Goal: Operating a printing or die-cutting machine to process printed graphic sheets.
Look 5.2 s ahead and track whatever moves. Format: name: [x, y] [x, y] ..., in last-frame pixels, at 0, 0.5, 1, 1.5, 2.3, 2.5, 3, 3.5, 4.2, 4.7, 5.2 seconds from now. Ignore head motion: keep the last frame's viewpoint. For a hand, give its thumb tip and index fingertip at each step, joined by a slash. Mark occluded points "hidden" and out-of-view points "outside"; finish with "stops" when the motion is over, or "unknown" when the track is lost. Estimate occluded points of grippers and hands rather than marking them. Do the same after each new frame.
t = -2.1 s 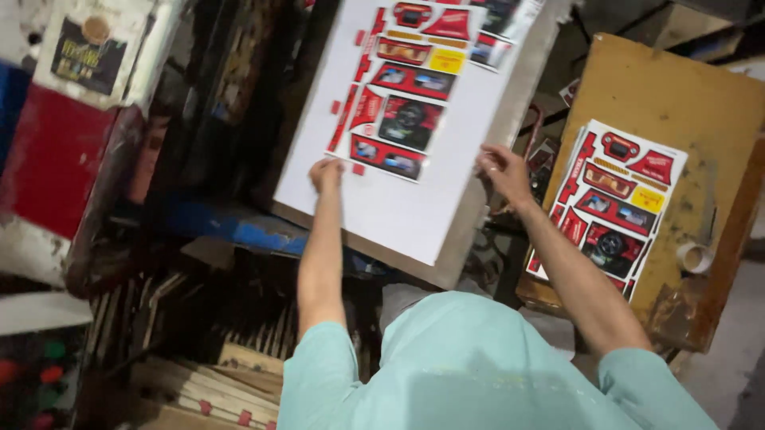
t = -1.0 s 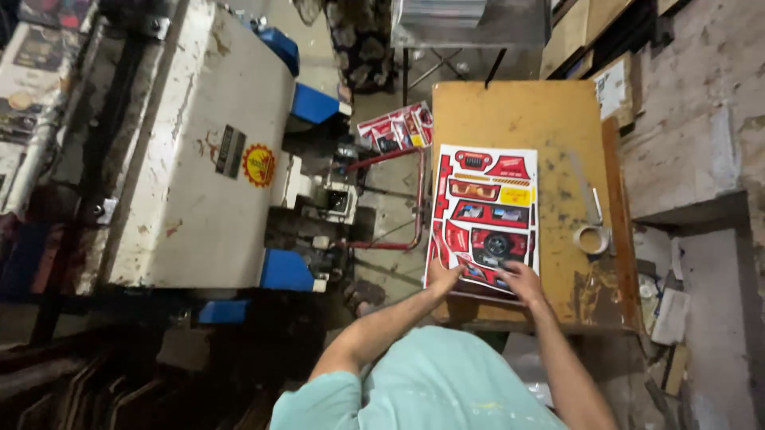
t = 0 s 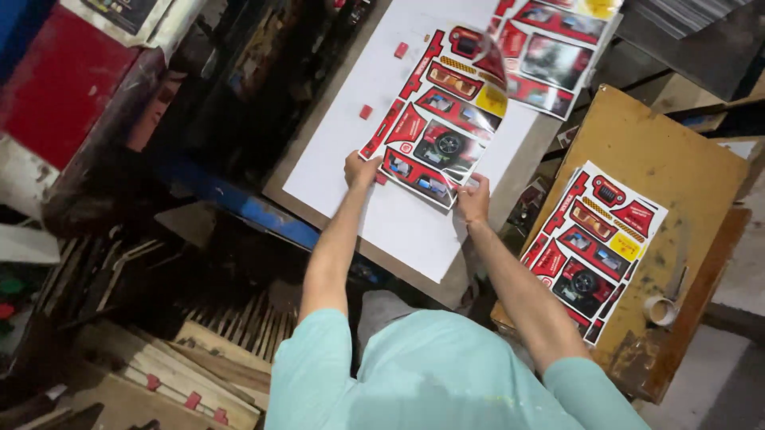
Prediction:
red car sticker sheet: [440, 119] [398, 100] hidden hidden [389, 71] [389, 71] hidden hidden hidden hidden hidden
red car sticker sheet: [592, 251] [592, 251] [588, 266] [548, 275] [465, 101] [440, 111] [390, 79] hidden hidden [412, 92] hidden
red car sticker sheet: hidden hidden hidden hidden [590, 245] [590, 245] [590, 245] [610, 267] [668, 278] [533, 159] [432, 89]
left hand: [381, 158]/[373, 156] [335, 155]/[324, 152] [485, 252]/[482, 243] [552, 288]/[544, 279] [391, 163]/[387, 160] [377, 144]/[367, 143] [336, 147]/[327, 140] [478, 255]/[478, 245] [620, 306]/[617, 291] [420, 188]/[419, 180] [370, 150]/[363, 148]
right hand: [460, 187]/[471, 174] [515, 213]/[521, 209] [513, 282]/[530, 286] [555, 300]/[559, 294] [483, 189]/[489, 174] [460, 172]/[469, 162] [529, 199]/[532, 197] [529, 287]/[533, 289] [596, 317]/[586, 302] [520, 224]/[523, 206] [460, 176]/[461, 160]

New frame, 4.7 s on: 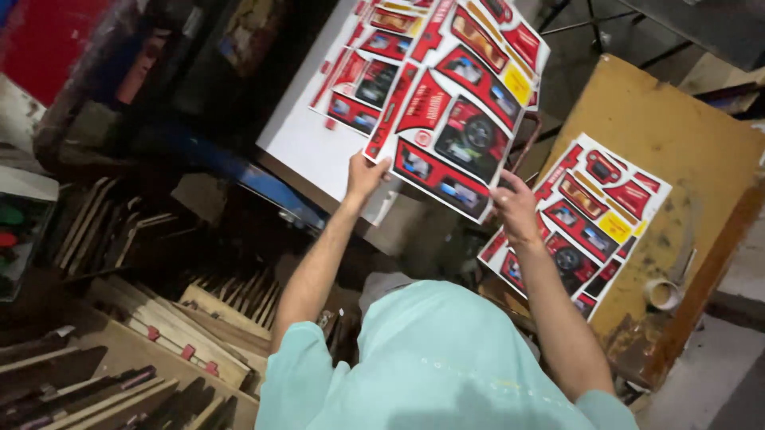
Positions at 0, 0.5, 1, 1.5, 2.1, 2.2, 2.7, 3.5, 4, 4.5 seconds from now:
red car sticker sheet: [460, 102] [367, 42] outside outside outside outside outside hidden hidden hidden
red car sticker sheet: [580, 227] [580, 227] [587, 224] [596, 234] [585, 212] [583, 193] [399, 74] [350, 11] hidden hidden
red car sticker sheet: hidden hidden hidden hidden [586, 222] [586, 222] [586, 222] [586, 222] [589, 225] [570, 206]
left hand: [389, 158]/[388, 150] [348, 127]/[341, 126] [334, 160]/[329, 141] [478, 254]/[476, 242] [546, 241]/[543, 229] [525, 224]/[523, 208] [349, 125]/[340, 126] [343, 157]/[337, 145] [514, 281]/[517, 268] [554, 245]/[553, 227]
right hand: [493, 190]/[496, 173] [437, 148]/[438, 132] [496, 246]/[528, 249] [496, 249]/[517, 252] [555, 280]/[548, 272] [550, 273]/[546, 254] [432, 148]/[441, 135] [524, 254]/[544, 269] [518, 257]/[526, 263] [572, 274]/[568, 260]

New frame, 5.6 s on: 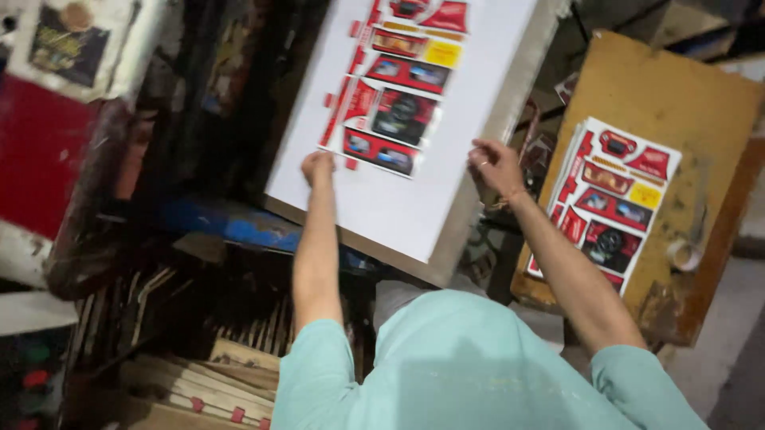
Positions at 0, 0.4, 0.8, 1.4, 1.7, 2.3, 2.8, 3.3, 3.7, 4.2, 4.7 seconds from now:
red car sticker sheet: [394, 84] hidden hidden hidden [338, 97] hidden hidden hidden hidden hidden hidden
red car sticker sheet: [607, 209] [607, 209] [605, 199] [619, 207] [534, 123] [398, 82] [339, 65] [339, 65] [339, 65] [339, 65] hidden
red car sticker sheet: hidden hidden hidden [599, 188] [599, 188] [599, 188] [599, 188] [601, 193] [578, 190] [474, 86] [404, 75]
left hand: [330, 152]/[327, 154] [360, 204]/[348, 189] [528, 261]/[528, 244] [587, 227]/[584, 207] [443, 184]/[440, 172] [350, 142]/[340, 144] [347, 186]/[336, 178] [538, 259]/[539, 249] [573, 233]/[562, 223] [411, 167]/[403, 160] [352, 139]/[342, 144]
right hand: [472, 159]/[470, 147] [526, 236]/[544, 239] [542, 240]/[543, 244] [588, 246]/[577, 226] [543, 201]/[538, 179] [443, 154]/[442, 142] [534, 229]/[546, 232] [541, 243]/[546, 242] [589, 255]/[606, 246] [522, 185]/[518, 159] [444, 154]/[445, 138]

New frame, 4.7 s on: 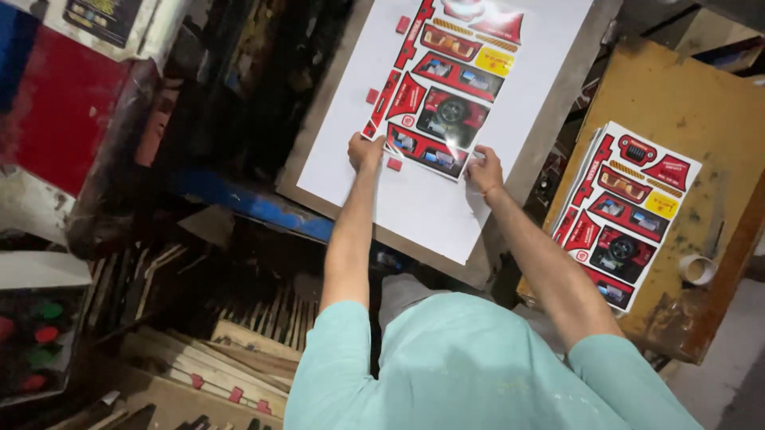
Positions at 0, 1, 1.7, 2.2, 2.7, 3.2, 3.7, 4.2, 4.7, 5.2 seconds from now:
red car sticker sheet: [622, 217] [625, 221] [626, 202] [484, 80] [430, 77] hidden hidden hidden outside hidden
red car sticker sheet: hidden hidden [638, 219] [638, 219] [638, 219] [638, 219] [624, 211] [613, 179] [462, 85] [430, 68]
left hand: [383, 137]/[373, 141] [539, 263]/[539, 248] [621, 255]/[617, 235] [409, 147]/[402, 143] [362, 143]/[355, 142] [452, 205]/[444, 194] [575, 274]/[570, 262] [585, 226]/[583, 206] [393, 139]/[383, 139] [355, 134]/[352, 133]
right hand: [473, 165]/[475, 149] [562, 266]/[566, 269] [616, 272]/[609, 250] [505, 160]/[512, 146] [496, 154]/[494, 143] [548, 262]/[563, 262] [585, 260]/[582, 253] [614, 259]/[606, 235] [482, 158]/[491, 145] [504, 159]/[504, 145]

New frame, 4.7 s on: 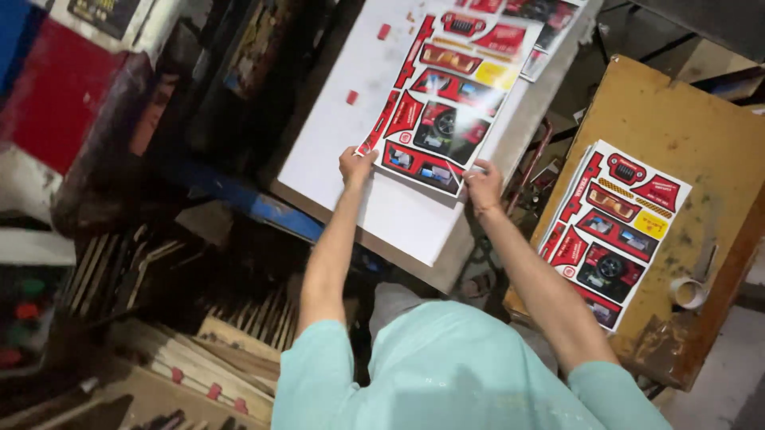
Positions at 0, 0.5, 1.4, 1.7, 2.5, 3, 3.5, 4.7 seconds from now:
red car sticker sheet: [448, 102] [420, 84] hidden hidden [526, 16] hidden hidden hidden
red car sticker sheet: [613, 235] [613, 235] [598, 240] [592, 236] [423, 87] [413, 76] hidden [374, 72]
red car sticker sheet: hidden hidden hidden hidden [592, 222] [592, 222] [632, 236] [562, 136]
left hand: [378, 151]/[369, 150] [343, 145]/[340, 143] [550, 310]/[551, 300] [577, 277]/[571, 266] [360, 148]/[355, 146] [341, 139]/[337, 137] [454, 210]/[450, 199] [419, 170]/[416, 159]
right hand: [464, 173]/[473, 161] [484, 176]/[485, 162] [548, 286]/[547, 284] [597, 298]/[599, 290] [443, 165]/[452, 153] [488, 164]/[491, 153] [523, 270]/[535, 275] [530, 204]/[535, 179]

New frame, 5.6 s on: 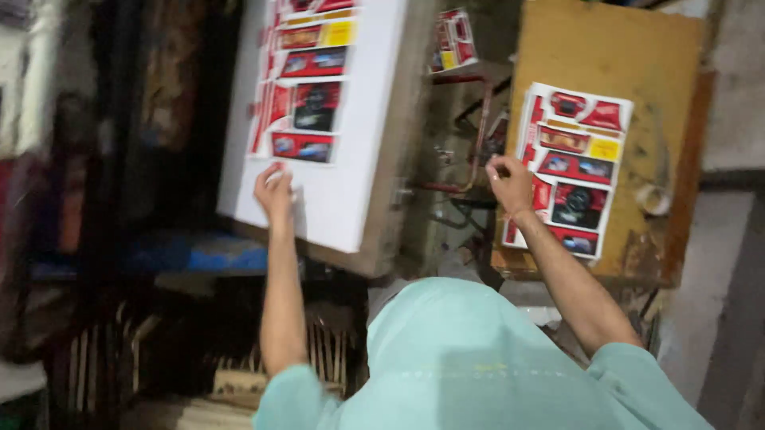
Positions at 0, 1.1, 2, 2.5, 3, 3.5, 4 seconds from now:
red car sticker sheet: [570, 171] [567, 172] [353, 84] [281, 81] stops
red car sticker sheet: hidden [562, 165] [562, 165] [562, 165] [564, 174] [540, 175] [446, 90]
left hand: [289, 175]/[278, 167] [559, 216]/[551, 201] [314, 147]/[307, 149] [272, 180]/[259, 173] [492, 224]/[488, 213] [550, 215]/[541, 206] [407, 172]/[402, 162]
right hand: [488, 166]/[493, 163] [573, 230]/[566, 218] [408, 149]/[411, 130] [478, 158]/[480, 155] [513, 223]/[520, 226] [570, 234]/[574, 225] [510, 178]/[502, 153]

